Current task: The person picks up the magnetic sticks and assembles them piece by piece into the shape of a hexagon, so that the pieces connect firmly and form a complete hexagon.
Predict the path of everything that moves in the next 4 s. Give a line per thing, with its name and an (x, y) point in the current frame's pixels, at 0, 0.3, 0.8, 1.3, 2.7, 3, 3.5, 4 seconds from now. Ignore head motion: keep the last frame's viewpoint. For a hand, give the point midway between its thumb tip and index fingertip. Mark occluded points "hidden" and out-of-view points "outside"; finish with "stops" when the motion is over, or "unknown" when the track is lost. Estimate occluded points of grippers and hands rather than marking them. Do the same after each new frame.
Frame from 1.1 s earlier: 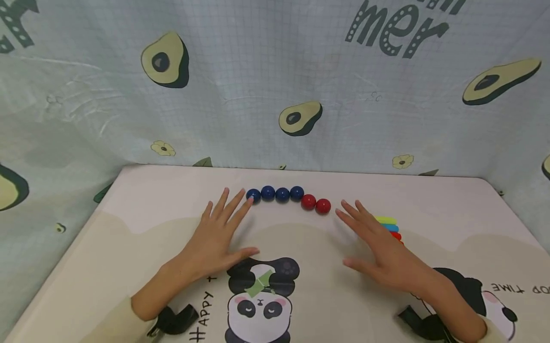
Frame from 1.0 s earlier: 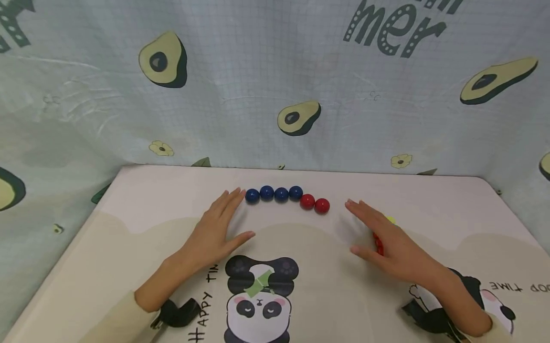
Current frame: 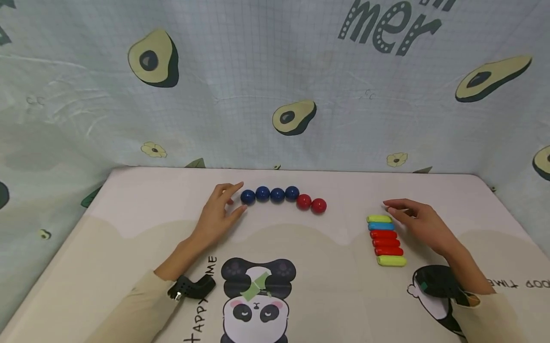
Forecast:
dark blue magnetic ball: (247, 197) (247, 197) (253, 208) (255, 212) (247, 207) (249, 208) (260, 217) (277, 240)
yellow magnetic stick: (379, 219) (379, 219) (379, 219) (378, 219) (382, 206) (371, 208) (348, 213) (326, 231)
left hand: (241, 197) (241, 201) (247, 206) (256, 215) (251, 209) (254, 210) (264, 220) (281, 241)
right hand: (383, 207) (380, 211) (378, 215) (378, 217) (380, 207) (372, 207) (350, 213) (327, 231)

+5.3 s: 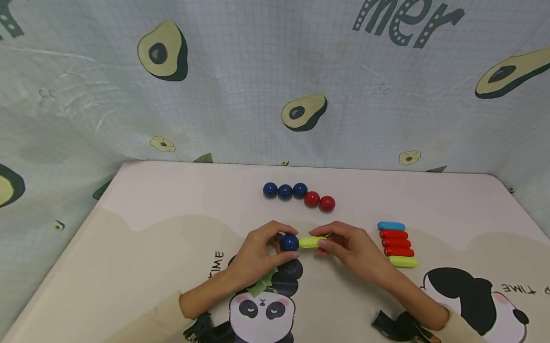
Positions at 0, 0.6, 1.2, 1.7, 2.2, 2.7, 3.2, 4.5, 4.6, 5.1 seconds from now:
dark blue magnetic ball: (290, 243) (276, 249) stops
yellow magnetic stick: (312, 242) (296, 240) (293, 236) (293, 238) stops
red magnetic ball: (327, 204) (327, 204) (327, 204) (327, 204) (325, 209) (326, 215) (325, 227) (316, 236) stops
right hand: (312, 241) (298, 233) (319, 204) (321, 206) (322, 211) (321, 214) (320, 227) (310, 236) stops

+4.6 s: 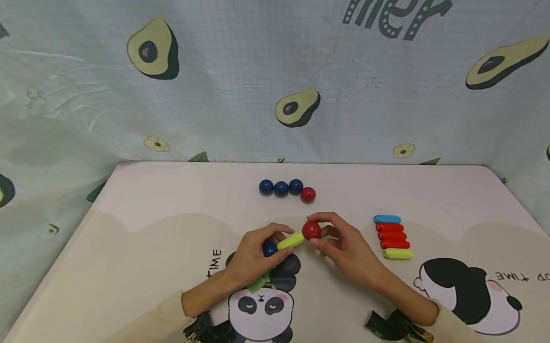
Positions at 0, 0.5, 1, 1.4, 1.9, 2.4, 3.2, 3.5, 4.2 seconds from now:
dark blue magnetic ball: (270, 250) (268, 246) (266, 251) (261, 241) (273, 257) (272, 261) (272, 267) (271, 268) (273, 272)
yellow magnetic stick: (290, 241) (289, 238) (286, 242) (279, 230) (279, 234) (278, 236) (278, 242) (276, 245) (275, 248)
red magnetic ball: (311, 231) (310, 230) (306, 229) (293, 214) (286, 212) (284, 215) (284, 218) (280, 220) (277, 221)
light blue magnetic stick: (388, 219) (388, 219) (388, 219) (388, 219) (388, 219) (388, 219) (388, 219) (386, 217) (372, 207)
left hand: (290, 241) (289, 239) (288, 237) (280, 224) (278, 222) (278, 222) (280, 224) (278, 224) (274, 222)
right hand: (306, 231) (307, 231) (307, 231) (342, 222) (391, 201) (393, 208) (388, 215) (389, 215) (378, 206)

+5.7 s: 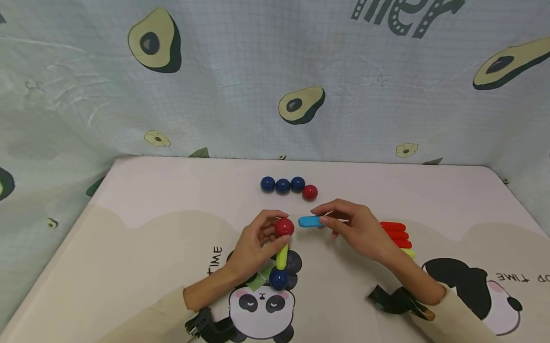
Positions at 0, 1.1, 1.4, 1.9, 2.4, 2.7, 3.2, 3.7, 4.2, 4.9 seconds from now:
dark blue magnetic ball: (278, 279) (287, 287) (285, 286) (284, 291) (286, 290) (287, 292) (288, 290) (288, 290) (288, 290) (289, 295)
yellow magnetic stick: (282, 254) (281, 262) (278, 261) (278, 265) (278, 264) (279, 266) (278, 264) (278, 264) (278, 264) (279, 269)
red magnetic ball: (284, 228) (273, 234) (270, 234) (270, 235) (269, 235) (269, 237) stops
light blue magnetic stick: (311, 222) (292, 222) (290, 220) (290, 223) (289, 221) (289, 224) (286, 223) stops
red magnetic ball: (309, 192) (309, 192) (309, 192) (310, 192) (310, 199) (310, 200) (307, 201) (305, 203) (304, 206) (300, 210)
right hand: (313, 218) (296, 210) (308, 193) (309, 191) (305, 198) (304, 200) (302, 200) (300, 204) (299, 207) (296, 211)

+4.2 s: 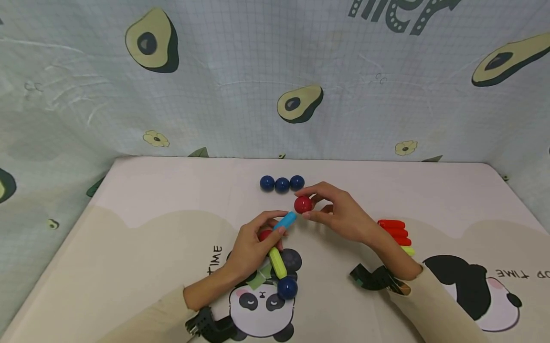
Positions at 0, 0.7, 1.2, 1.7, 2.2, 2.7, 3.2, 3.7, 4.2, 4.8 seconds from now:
dark blue magnetic ball: (287, 289) (288, 293) (295, 301) stops
yellow magnetic stick: (278, 263) (278, 267) (282, 277) stops
red magnetic ball: (266, 236) (264, 239) (270, 257) (270, 261) stops
light blue magnetic stick: (285, 222) (284, 225) (283, 231) (282, 234) (280, 236) stops
red magnetic ball: (302, 205) (299, 209) (294, 215) (293, 218) stops
red magnetic stick: (391, 224) (391, 224) (391, 224) (391, 224) (391, 224) (391, 224) (391, 222) (382, 210) (338, 210) (315, 213)
right hand: (298, 206) (295, 210) (298, 210) (357, 203) (390, 214) (392, 220) (388, 220) (379, 210) (339, 210) (314, 212)

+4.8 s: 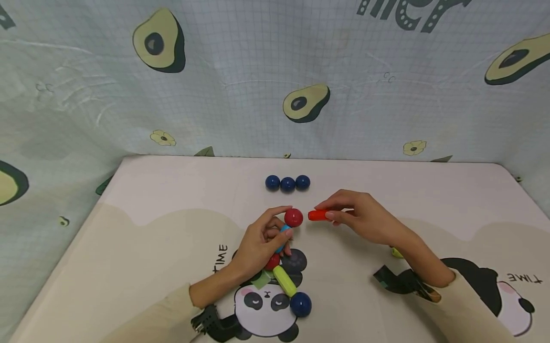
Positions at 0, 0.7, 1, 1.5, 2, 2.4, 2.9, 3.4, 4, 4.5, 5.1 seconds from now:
dark blue magnetic ball: (301, 305) (302, 308) (305, 309) (306, 309) (307, 306) (308, 304) (307, 304) (307, 305) (307, 305) (308, 305) (311, 311)
yellow magnetic stick: (285, 281) (285, 285) (285, 289) (283, 293) (284, 292) (284, 292) (283, 292) (283, 292) (283, 293) (283, 292) (286, 301)
red magnetic ball: (272, 261) (271, 265) (267, 271) (260, 280) (260, 280) (260, 279) (260, 280) (260, 280) (260, 281) (260, 280) (261, 288)
light blue magnetic stick: (283, 239) (280, 246) (275, 249) (266, 259) (265, 257) (265, 256) (264, 257) (264, 257) (265, 258) (264, 258) (264, 264)
red magnetic ball: (294, 218) (291, 221) (283, 222) (270, 227) (267, 226) (266, 226) (267, 226) (267, 227) (267, 227) (268, 227) (267, 232)
red magnetic stick: (321, 215) (311, 215) (302, 215) (288, 216) (286, 214) (285, 214) (286, 216) (287, 217) (288, 217) (288, 216) (286, 221)
dark blue magnetic ball: (302, 182) (302, 182) (302, 182) (302, 182) (302, 182) (302, 182) (302, 183) (307, 183) (313, 193) (309, 203) (304, 209)
right hand: (320, 213) (311, 211) (302, 208) (289, 205) (307, 185) (304, 181) (298, 182) (301, 180) (309, 192) (307, 200) (301, 206)

